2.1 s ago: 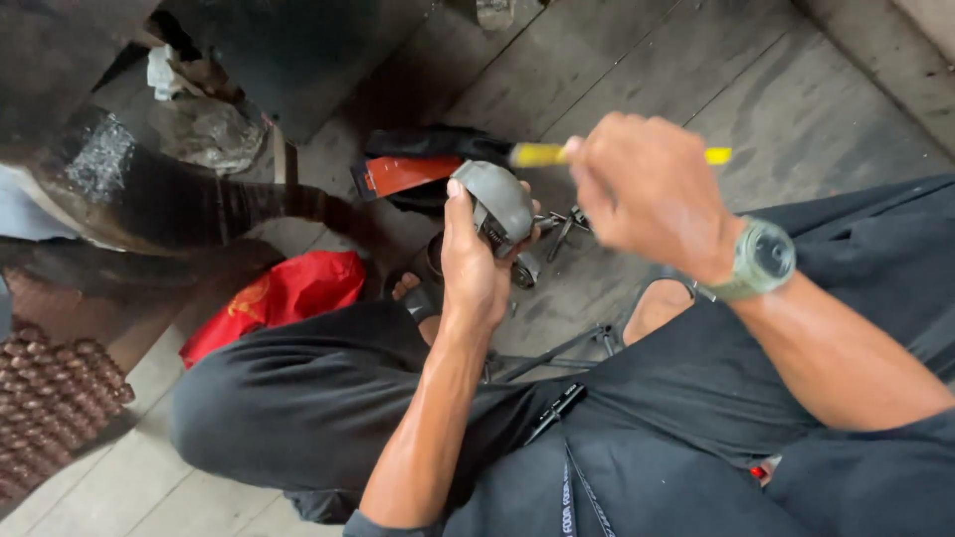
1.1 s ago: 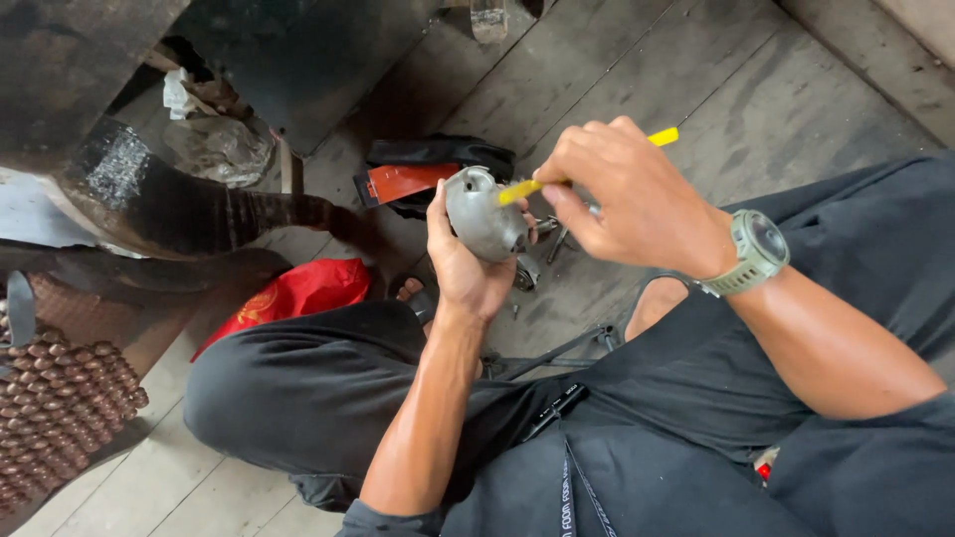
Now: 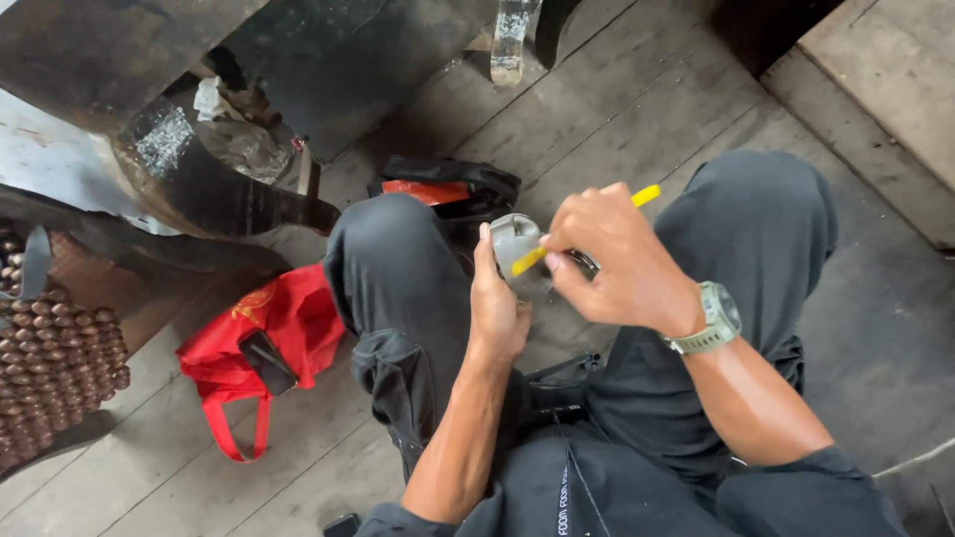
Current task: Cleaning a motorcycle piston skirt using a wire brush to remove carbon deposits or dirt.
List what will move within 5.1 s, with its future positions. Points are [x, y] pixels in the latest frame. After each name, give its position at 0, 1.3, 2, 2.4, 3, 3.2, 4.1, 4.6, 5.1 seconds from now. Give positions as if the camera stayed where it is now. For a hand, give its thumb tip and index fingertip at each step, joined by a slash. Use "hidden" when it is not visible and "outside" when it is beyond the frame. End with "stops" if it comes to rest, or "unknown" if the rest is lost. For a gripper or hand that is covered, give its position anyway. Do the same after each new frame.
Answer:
gray metal housing: [516, 246] [529, 255] [524, 251] [524, 256] [526, 261] [524, 266] stops
yellow-handled wire brush: [585, 230] [588, 239] [591, 245] [601, 237] [597, 240] [603, 234] [583, 249] [590, 245] [595, 241]
left hand: [473, 228]/[525, 232] [487, 232]/[539, 235] [483, 237]/[535, 228] [491, 241]/[517, 218] stops

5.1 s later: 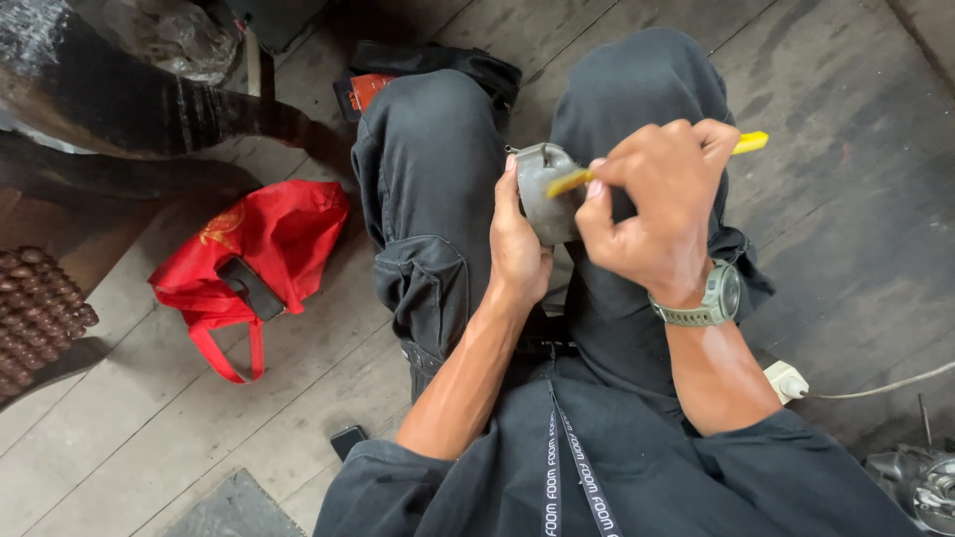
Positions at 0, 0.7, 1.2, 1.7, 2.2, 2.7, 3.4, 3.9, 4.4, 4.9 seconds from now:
yellow-handled wire brush: [655, 164] [662, 163] [636, 176] [641, 172] [655, 165] [640, 175] [648, 171] [628, 178] [648, 168] [641, 172]
right hand: [597, 176]/[591, 180] [601, 172]/[595, 177] [585, 188]/[576, 194] [591, 182]/[579, 189] [600, 171]/[591, 176] [584, 186]/[579, 194] [590, 185]/[581, 189] [579, 190]/[573, 198] [593, 179]/[582, 184] [586, 185]/[579, 192]

